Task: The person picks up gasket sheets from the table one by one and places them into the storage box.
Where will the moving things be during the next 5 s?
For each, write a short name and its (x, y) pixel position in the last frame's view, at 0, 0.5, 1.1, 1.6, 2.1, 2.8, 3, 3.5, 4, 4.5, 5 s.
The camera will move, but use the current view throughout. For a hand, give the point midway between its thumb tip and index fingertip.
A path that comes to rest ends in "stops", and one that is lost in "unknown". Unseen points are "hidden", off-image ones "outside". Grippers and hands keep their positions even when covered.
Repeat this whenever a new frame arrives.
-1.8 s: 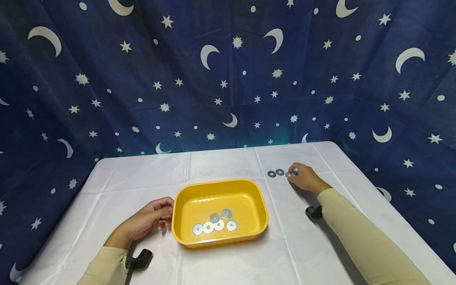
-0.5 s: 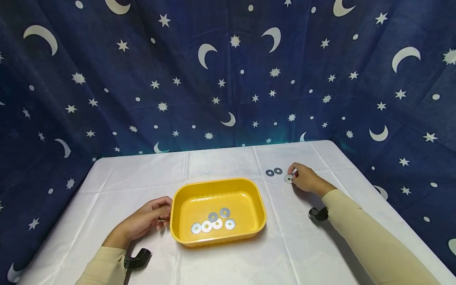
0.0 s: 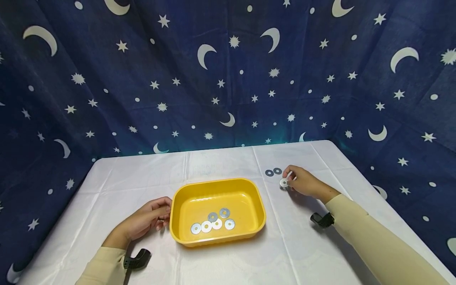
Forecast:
silver metal washer: (284, 183) (272, 185) (259, 187) (245, 192) (234, 196) (229, 207) (230, 209) (233, 211) stops
right hand: (289, 180) (275, 183) (261, 185) (246, 190) (235, 195) (230, 206) (230, 210) (232, 211) (231, 210) (232, 196) (252, 175)

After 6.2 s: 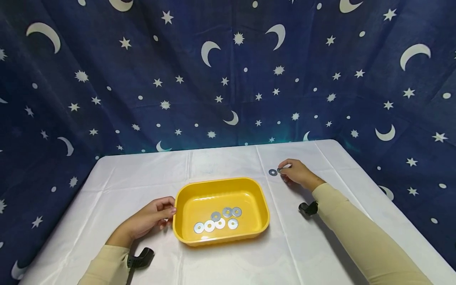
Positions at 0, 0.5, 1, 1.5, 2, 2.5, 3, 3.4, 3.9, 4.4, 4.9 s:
silver metal washer: (281, 170) (281, 170) (280, 171) (281, 173) (282, 174) (282, 175) (282, 181) (276, 185) (270, 183) (258, 183) (238, 184)
right hand: (282, 170) (282, 170) (283, 172) (283, 174) (283, 176) (284, 176) (284, 179) (278, 183) (272, 182) (259, 180) (240, 181)

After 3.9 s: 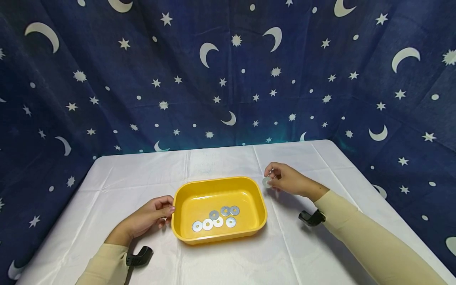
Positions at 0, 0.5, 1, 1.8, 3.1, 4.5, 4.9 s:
silver metal washer: (267, 182) (255, 181) (236, 182) (212, 189) (201, 210) stops
right hand: (269, 181) (256, 179) (238, 180) (212, 189) (201, 210) (261, 164) (270, 170)

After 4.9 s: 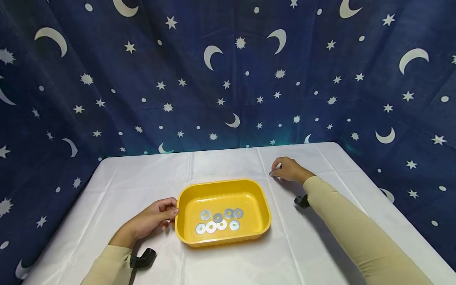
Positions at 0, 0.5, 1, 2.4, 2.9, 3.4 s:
silver metal washer: (273, 173) (273, 173) (274, 174) (259, 170) (238, 183) (222, 193)
right hand: (275, 172) (276, 175) (277, 175) (260, 169) (239, 181) (224, 192)

